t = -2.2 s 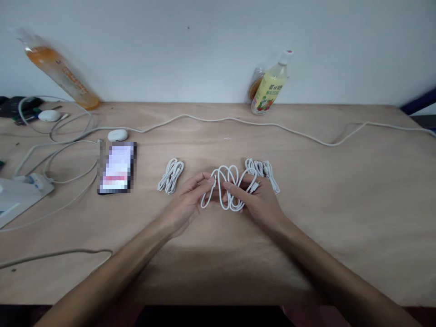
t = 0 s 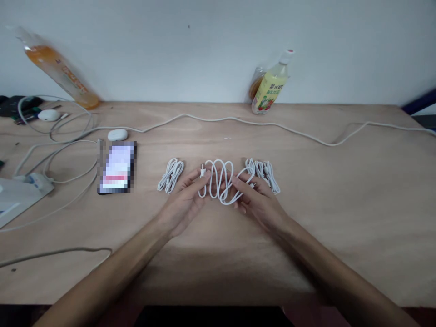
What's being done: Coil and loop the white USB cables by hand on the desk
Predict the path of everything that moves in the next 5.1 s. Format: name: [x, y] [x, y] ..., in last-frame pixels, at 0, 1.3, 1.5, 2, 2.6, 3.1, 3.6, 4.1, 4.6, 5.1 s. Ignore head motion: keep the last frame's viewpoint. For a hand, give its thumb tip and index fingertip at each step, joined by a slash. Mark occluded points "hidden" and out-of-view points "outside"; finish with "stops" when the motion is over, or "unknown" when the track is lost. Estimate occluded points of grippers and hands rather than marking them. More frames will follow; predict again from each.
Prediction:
white USB cable: [225, 182] [219, 178] [218, 176] [219, 175] [218, 177] [217, 177] [216, 177] [215, 177] [218, 176] [219, 174]
left hand: [214, 171]/[220, 170] [198, 162]/[213, 162] [201, 166]/[210, 161] [206, 170]/[213, 163] [218, 174]/[214, 164] [220, 178]/[209, 166] [220, 175]/[208, 167] [220, 176]/[211, 167] [209, 172]/[215, 164] [211, 168]/[212, 158]
right hand: [226, 176]/[225, 190] [225, 182]/[225, 167] [227, 186]/[226, 167] [234, 167]/[230, 181] [222, 182]/[218, 176] [221, 185]/[217, 177] [219, 186]/[214, 180] [220, 188]/[213, 179] [222, 184]/[214, 175] [223, 182]/[219, 176]

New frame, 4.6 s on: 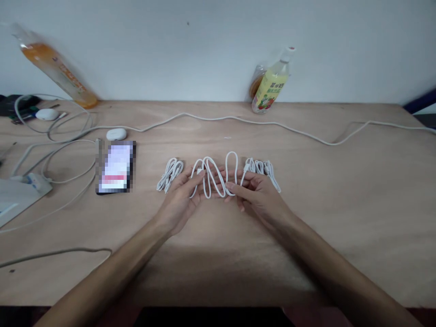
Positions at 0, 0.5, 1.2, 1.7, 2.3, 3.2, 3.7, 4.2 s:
left hand: [208, 172]/[215, 164] [210, 168]/[211, 157] [201, 167]/[203, 164] [190, 163]/[202, 162] [195, 163]/[198, 167] [190, 164]/[193, 167] stops
right hand: [222, 184]/[214, 175] [223, 182]/[219, 176] [225, 180]/[224, 176] [225, 180]/[223, 175] [225, 180]/[224, 174] [224, 181]/[225, 179] [223, 183]/[225, 180] [226, 178]/[227, 175]

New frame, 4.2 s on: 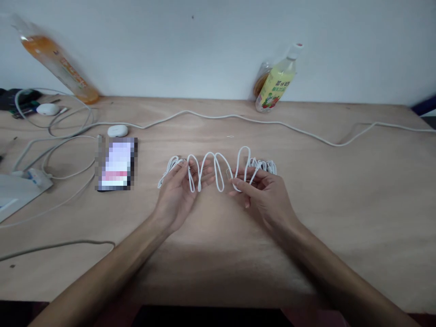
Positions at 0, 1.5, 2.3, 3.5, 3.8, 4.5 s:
white USB cable: [219, 170] [223, 171] [222, 173] [221, 179] [223, 180] [225, 178]
left hand: [189, 162]/[195, 164] [174, 153]/[191, 164] [183, 152]/[207, 160] [207, 168]/[212, 153] [208, 169]/[212, 163] [207, 165]/[214, 150]
right hand: [228, 178]/[230, 175] [249, 162]/[240, 168] [247, 162]/[238, 168] [227, 179]/[220, 182] [225, 181]/[222, 188] [225, 178]/[219, 185]

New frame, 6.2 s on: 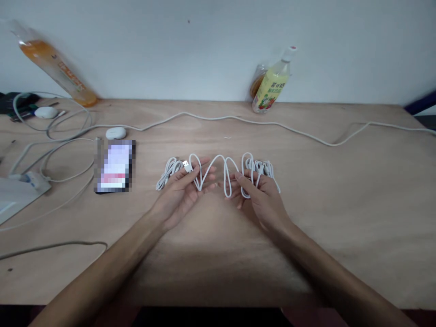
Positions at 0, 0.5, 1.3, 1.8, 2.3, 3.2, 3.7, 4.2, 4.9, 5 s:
left hand: [201, 167]/[210, 160] [204, 167]/[214, 163] [206, 176]/[210, 172] [202, 173]/[211, 169] [199, 166]/[215, 165] [222, 182]/[229, 175] [211, 177]/[220, 175] [221, 179]/[230, 178] [213, 168]/[220, 164] [213, 168]/[219, 165]
right hand: [231, 170]/[226, 179] [234, 169]/[231, 176] [237, 167]/[234, 178] [238, 166]/[229, 176] [239, 167]/[235, 176] [232, 169]/[227, 185] [233, 168]/[229, 180] [231, 169]/[229, 180] [229, 177]/[221, 172] [228, 177]/[221, 174]

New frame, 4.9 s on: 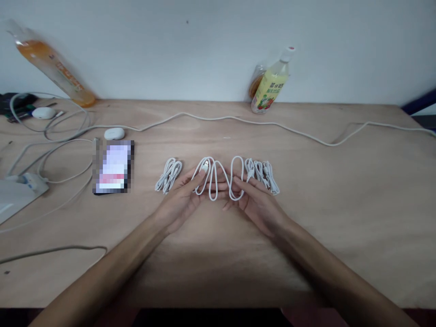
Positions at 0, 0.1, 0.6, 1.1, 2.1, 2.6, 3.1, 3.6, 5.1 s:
left hand: [212, 169]/[219, 165] [212, 169]/[218, 166] [212, 172]/[218, 169] [216, 176]/[218, 172] [212, 176]/[208, 179] [215, 172]/[208, 177] [210, 173]/[210, 174] [211, 171]/[212, 180] [214, 168]/[218, 174]
right hand: [228, 178]/[220, 173] [227, 178]/[220, 175] [226, 190]/[219, 175] [229, 185]/[220, 170] [235, 178]/[233, 172] [236, 178]/[235, 173] [234, 179]/[228, 171] [233, 179]/[228, 173] [236, 176]/[234, 170]

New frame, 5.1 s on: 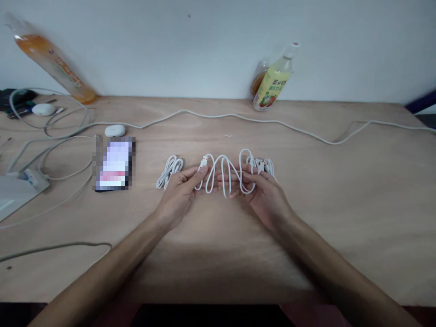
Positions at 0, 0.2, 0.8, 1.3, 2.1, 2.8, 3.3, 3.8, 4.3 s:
left hand: [215, 165]/[219, 171] [210, 164]/[215, 168] [211, 165]/[219, 170] [212, 163]/[218, 172] [209, 164]/[217, 171] [206, 164]/[214, 166] [203, 162]/[212, 161] [195, 163]/[205, 157] [199, 166]/[206, 162]
right hand: [237, 173]/[235, 168] [239, 173]/[238, 169] [240, 174]/[233, 169] [243, 177]/[228, 158] [242, 177]/[225, 160] [243, 178]/[229, 160] [243, 174]/[232, 163] [244, 174]/[230, 159] [238, 165]/[220, 168]

